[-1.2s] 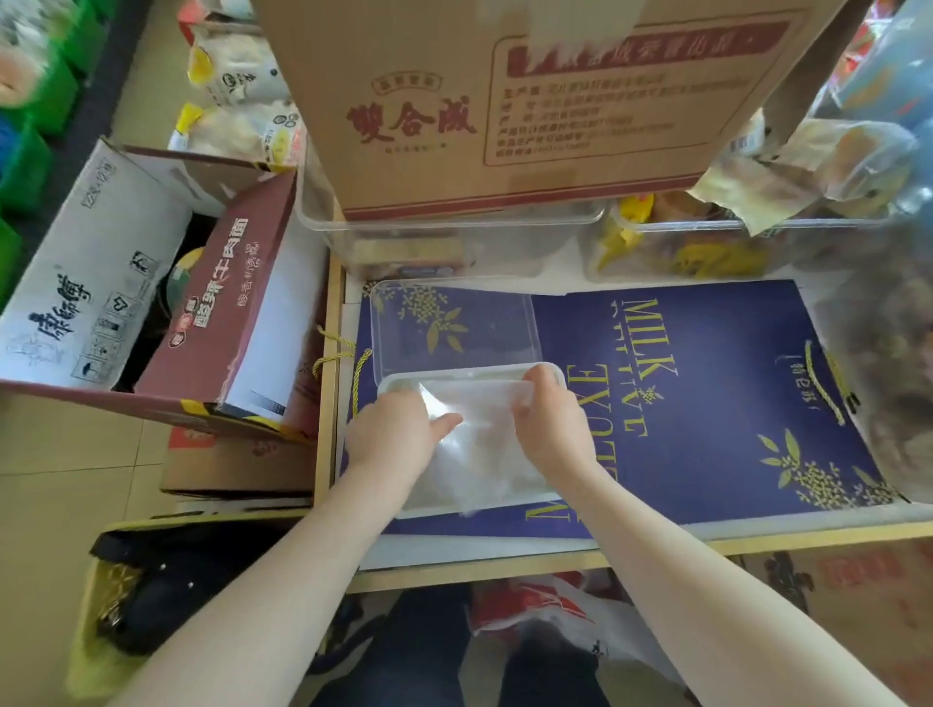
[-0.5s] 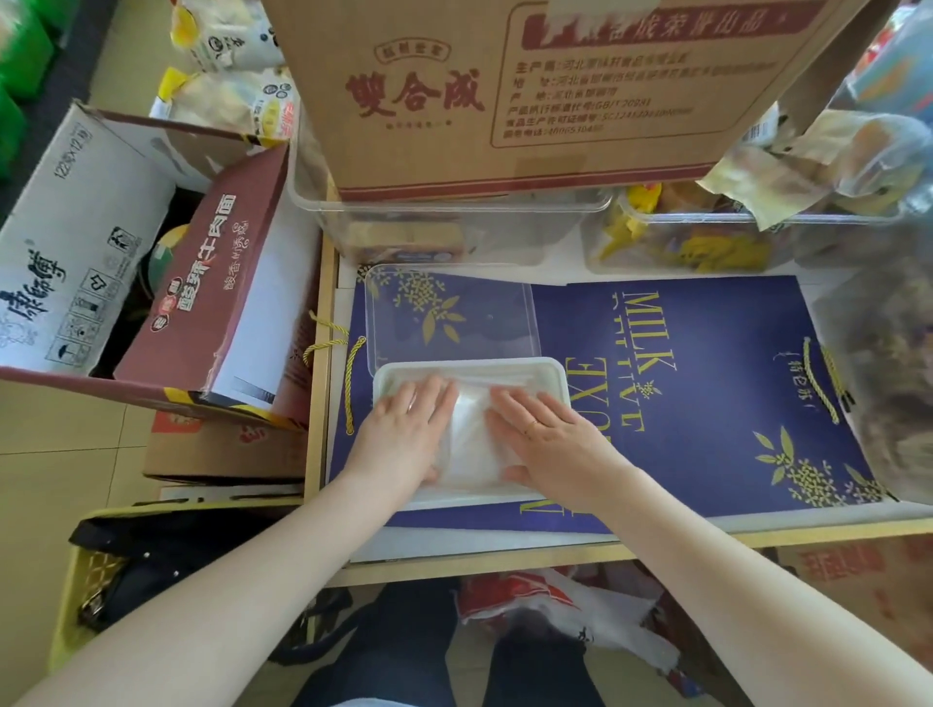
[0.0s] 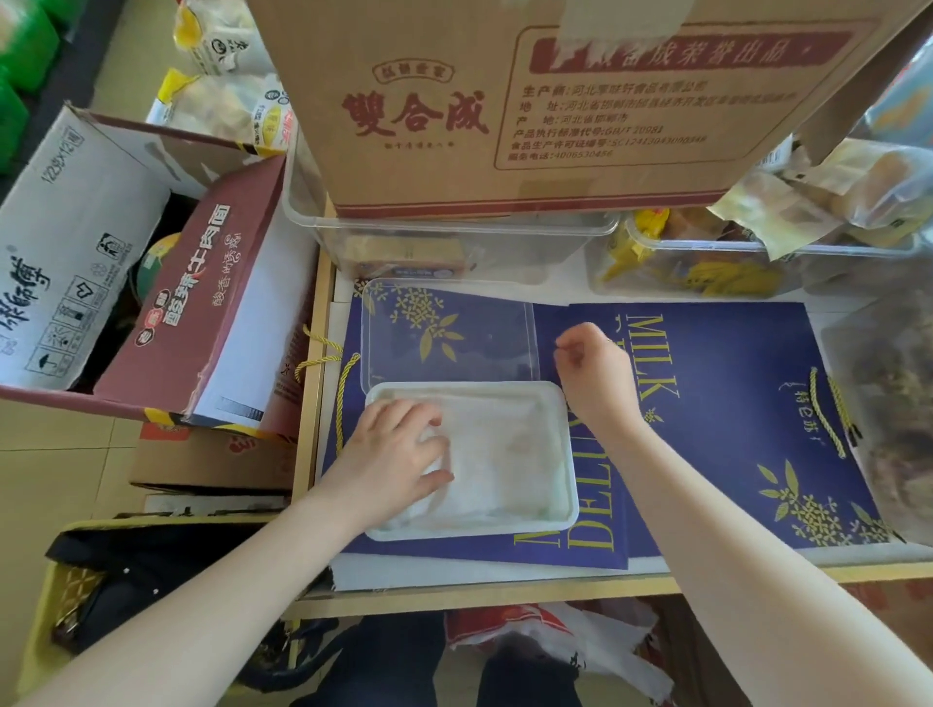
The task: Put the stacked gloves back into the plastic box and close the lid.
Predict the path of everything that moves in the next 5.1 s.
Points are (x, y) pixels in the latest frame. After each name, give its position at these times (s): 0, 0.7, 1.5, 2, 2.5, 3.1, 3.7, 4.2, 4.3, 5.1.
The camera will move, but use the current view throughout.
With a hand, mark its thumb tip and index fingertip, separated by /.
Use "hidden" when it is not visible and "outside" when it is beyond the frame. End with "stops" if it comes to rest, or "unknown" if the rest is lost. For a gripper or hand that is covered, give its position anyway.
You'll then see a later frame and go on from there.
white plastic box: (469, 461) (469, 461) (469, 461) (469, 461) (476, 475) (475, 481) (482, 488) (480, 486) (477, 462) (508, 386)
clear plastic lid: (449, 338) (465, 330) (469, 442) (472, 466) (478, 472) (476, 478) (484, 489) (483, 490) (480, 467) (511, 387)
stack of clear disposable gloves: (474, 462) (474, 462) (474, 462) (474, 462) (476, 478) (475, 482) (482, 488) (480, 487) (477, 465) (507, 385)
left hand: (443, 478)/(431, 458) (416, 375)/(409, 335) (382, 380)/(403, 376) (371, 401)/(363, 369) (457, 371)/(435, 387) (459, 370)/(434, 385) (382, 404)/(383, 419) (388, 474)/(390, 483) (377, 456)/(382, 457) (470, 428)/(436, 398)
right hand: (563, 350)/(554, 350) (553, 350)/(558, 331) (582, 436)/(568, 436) (553, 401)/(545, 369) (479, 387)/(487, 389) (486, 366)/(500, 401) (581, 396)/(587, 451) (581, 467)/(567, 484) (598, 443)/(574, 453) (586, 405)/(582, 402)

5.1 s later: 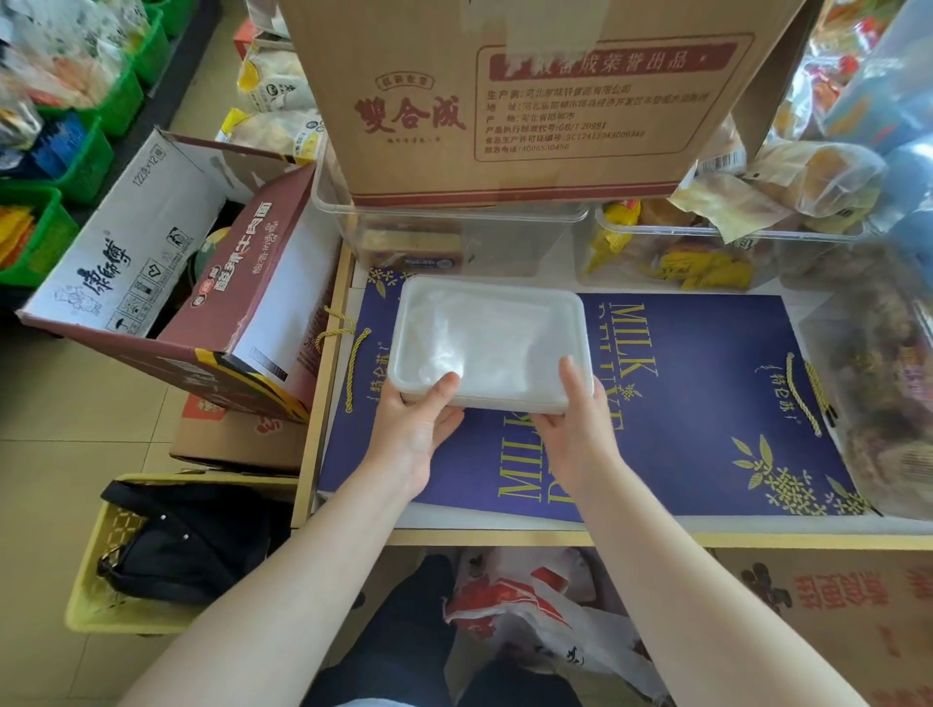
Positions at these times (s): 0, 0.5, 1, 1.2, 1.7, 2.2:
white plastic box: (490, 346) (482, 348) (473, 400) (455, 412) (452, 367) (457, 325)
clear plastic lid: (490, 341) (482, 345) (473, 399) (455, 411) (452, 365) (457, 322)
stack of clear disposable gloves: (490, 346) (482, 349) (473, 402) (455, 414) (452, 368) (457, 327)
left hand: (455, 376)/(429, 357) (453, 387)/(431, 366) (409, 357)/(414, 377) (407, 310)/(396, 352) (399, 282)/(396, 311) (380, 345)/(377, 322)
right hand: (556, 362)/(558, 366) (509, 382)/(540, 374) (553, 316)/(536, 360) (520, 323)/(509, 360) (518, 359)/(528, 374) (535, 350)/(529, 355)

